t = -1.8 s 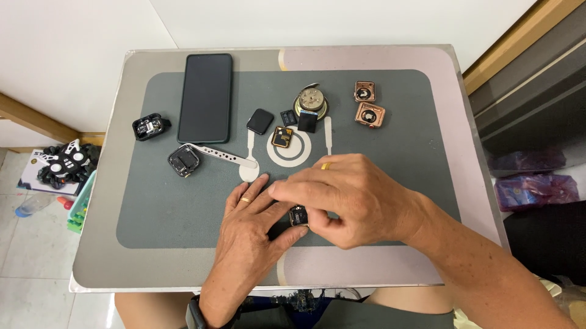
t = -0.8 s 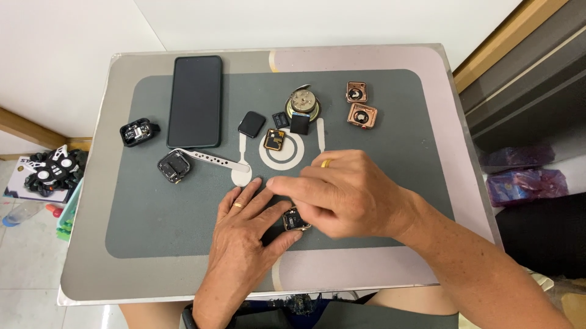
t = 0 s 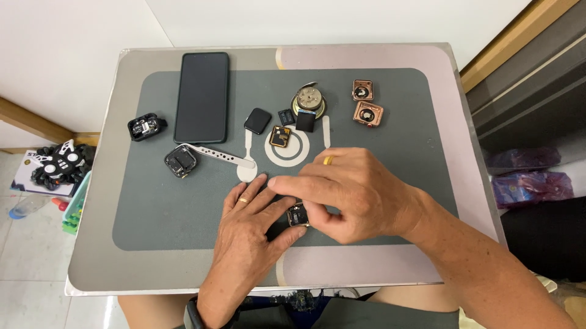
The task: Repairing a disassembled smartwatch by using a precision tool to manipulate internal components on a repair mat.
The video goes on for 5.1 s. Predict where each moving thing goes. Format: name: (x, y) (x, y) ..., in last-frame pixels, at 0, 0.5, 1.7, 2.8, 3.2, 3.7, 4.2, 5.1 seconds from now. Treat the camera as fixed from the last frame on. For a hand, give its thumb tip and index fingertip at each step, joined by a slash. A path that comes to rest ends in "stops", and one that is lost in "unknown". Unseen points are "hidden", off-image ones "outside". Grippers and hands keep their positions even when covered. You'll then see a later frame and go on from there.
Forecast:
right hand: (309, 184)/(276, 183) (293, 179)/(284, 183) (301, 183)/(269, 180) (302, 181)/(281, 178) (301, 181)/(275, 176) (292, 186)/(278, 182) (309, 184)/(268, 183) (306, 196)/(263, 196)

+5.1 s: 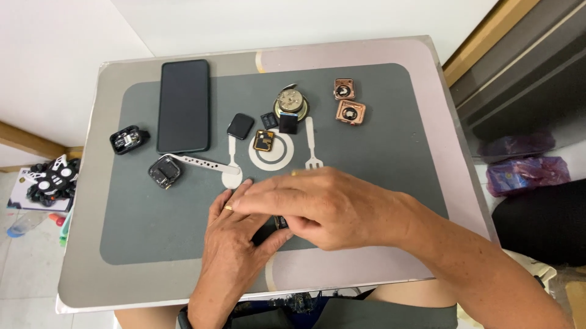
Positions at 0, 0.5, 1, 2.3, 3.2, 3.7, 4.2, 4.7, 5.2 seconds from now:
left hand: (288, 228)/(278, 201) (290, 230)/(282, 204) (290, 229)/(281, 199) (287, 224)/(276, 194) (285, 224)/(275, 194) (287, 224)/(276, 192) (286, 224)/(276, 192) (290, 222)/(266, 187) (287, 225)/(278, 193)
right hand: (286, 201)/(239, 205) (277, 191)/(251, 196) (292, 184)/(259, 189) (285, 189)/(245, 186) (274, 183)/(255, 180) (294, 192)/(245, 189) (289, 190)/(248, 189) (292, 189)/(247, 195) (276, 184)/(266, 185)

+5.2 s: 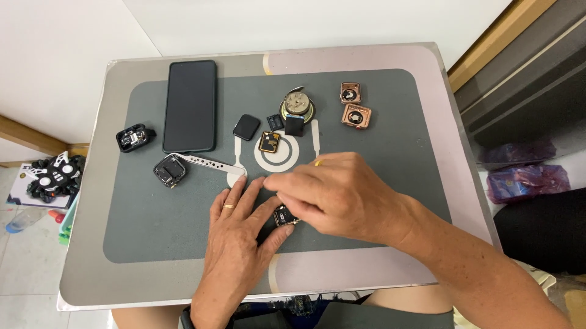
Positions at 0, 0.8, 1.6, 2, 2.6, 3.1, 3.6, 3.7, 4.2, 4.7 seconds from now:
right hand: (281, 185)/(272, 185) (296, 178)/(265, 175) (295, 188)/(257, 187) (295, 185)/(259, 183) (298, 179)/(259, 181) (292, 186)/(251, 187) (279, 184)/(271, 180) (289, 180)/(260, 182) (290, 189)/(259, 190) (283, 186)/(273, 182)

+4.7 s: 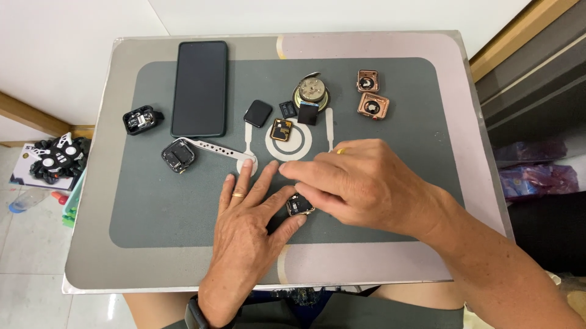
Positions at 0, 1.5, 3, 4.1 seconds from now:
right hand: (298, 177)/(289, 172) (307, 167)/(282, 171) (292, 182)/(276, 174) (294, 171)/(278, 172)

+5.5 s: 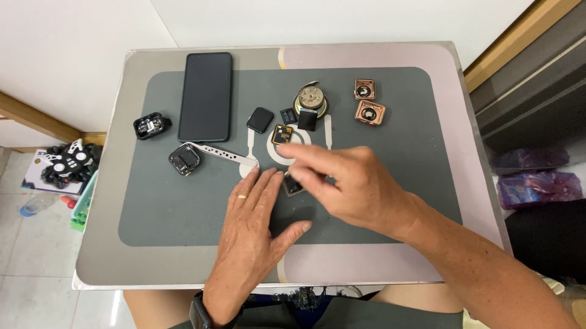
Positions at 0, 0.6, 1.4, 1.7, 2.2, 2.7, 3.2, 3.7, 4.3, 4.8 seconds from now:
opened smartwatch body with gold rim: (293, 185) (289, 210) (298, 211) (302, 212) (306, 214) (297, 197) (295, 208) stops
left hand: (310, 225)/(281, 175) (299, 217)/(291, 181) (314, 226)/(292, 178) (315, 227)/(297, 183) (308, 230)/(306, 191) (314, 226)/(286, 182) (300, 221)/(290, 186) (301, 220)/(294, 184) stops
right hand: (297, 168)/(284, 149) (288, 194)/(279, 185) (305, 191)/(271, 195) (301, 184)/(278, 187) (307, 193)/(280, 198) (298, 179)/(285, 172) (301, 182)/(274, 186) (294, 183)/(276, 177) (308, 184)/(267, 185) (291, 184)/(275, 180)

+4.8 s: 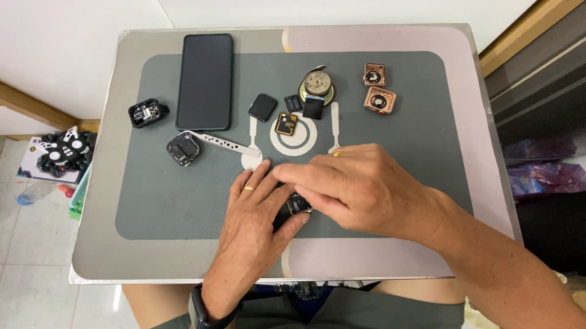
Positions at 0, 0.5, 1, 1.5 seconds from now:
right hand: (298, 177)/(280, 174) (313, 172)/(272, 168) (301, 171)/(277, 175) (316, 169)/(279, 170)

